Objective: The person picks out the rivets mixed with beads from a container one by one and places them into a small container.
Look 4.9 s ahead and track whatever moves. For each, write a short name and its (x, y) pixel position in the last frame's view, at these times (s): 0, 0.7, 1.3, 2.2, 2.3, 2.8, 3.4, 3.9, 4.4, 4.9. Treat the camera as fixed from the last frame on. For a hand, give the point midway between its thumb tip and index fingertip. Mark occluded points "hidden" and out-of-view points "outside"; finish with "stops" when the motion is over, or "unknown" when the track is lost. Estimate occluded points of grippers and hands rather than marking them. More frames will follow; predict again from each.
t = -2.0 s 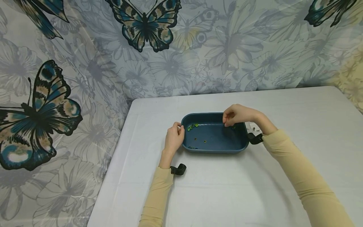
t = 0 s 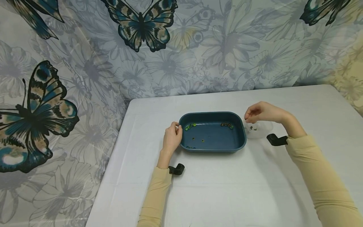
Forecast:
small metal rivet: (246, 122) (251, 123) (255, 122) (257, 121) (257, 121) (250, 126) stops
right hand: (252, 120) (256, 121) (261, 120) (264, 120) (264, 119) (265, 119) (262, 116) (255, 116) (248, 116) (238, 118)

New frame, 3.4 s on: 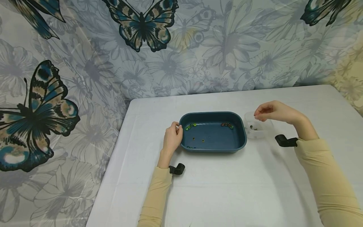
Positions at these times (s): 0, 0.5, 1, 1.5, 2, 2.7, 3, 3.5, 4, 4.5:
right hand: (262, 116) (256, 116) (249, 116) (238, 118) (229, 121) (223, 125) (221, 125) (216, 128) (212, 131) (209, 134)

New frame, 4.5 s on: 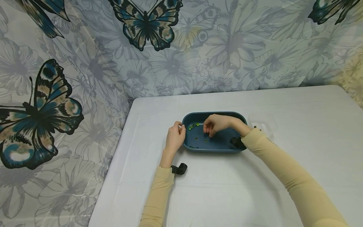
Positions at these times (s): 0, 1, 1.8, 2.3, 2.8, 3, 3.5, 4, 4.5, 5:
small metal rivet: (206, 141) (206, 141) (206, 141) (206, 141) (206, 140) (206, 140) (206, 141) (206, 140) (208, 138) (212, 134)
right hand: (213, 135) (211, 140) (210, 142) (210, 143) (211, 143) (211, 143) (212, 143) (212, 142) (214, 138) (216, 134)

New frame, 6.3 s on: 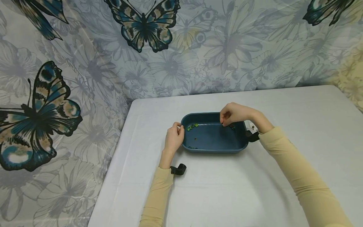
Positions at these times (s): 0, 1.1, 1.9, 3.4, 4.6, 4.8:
small metal rivet: (222, 125) (238, 122) (247, 122) (256, 123) hidden hidden
right hand: (228, 125) (243, 121) (253, 121) (261, 122) (260, 119) (259, 119)

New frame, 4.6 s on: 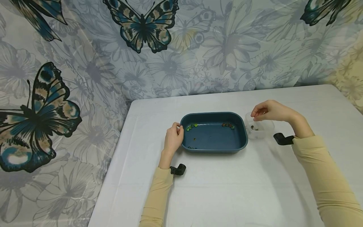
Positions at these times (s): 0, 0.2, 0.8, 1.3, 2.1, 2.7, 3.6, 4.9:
right hand: (259, 119) (257, 118) (248, 117) (240, 117) (225, 119) (216, 124) (206, 131) (198, 138)

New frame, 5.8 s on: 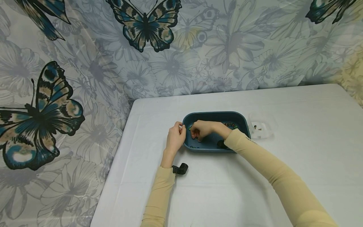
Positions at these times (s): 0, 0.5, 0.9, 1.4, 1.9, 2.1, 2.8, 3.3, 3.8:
small metal rivet: (197, 139) (197, 138) (197, 140) (197, 140) (197, 140) (197, 139) (200, 138) (203, 136) (206, 133)
right hand: (200, 140) (201, 141) (202, 142) (202, 142) (203, 141) (203, 140) (204, 137) (207, 136) (212, 132)

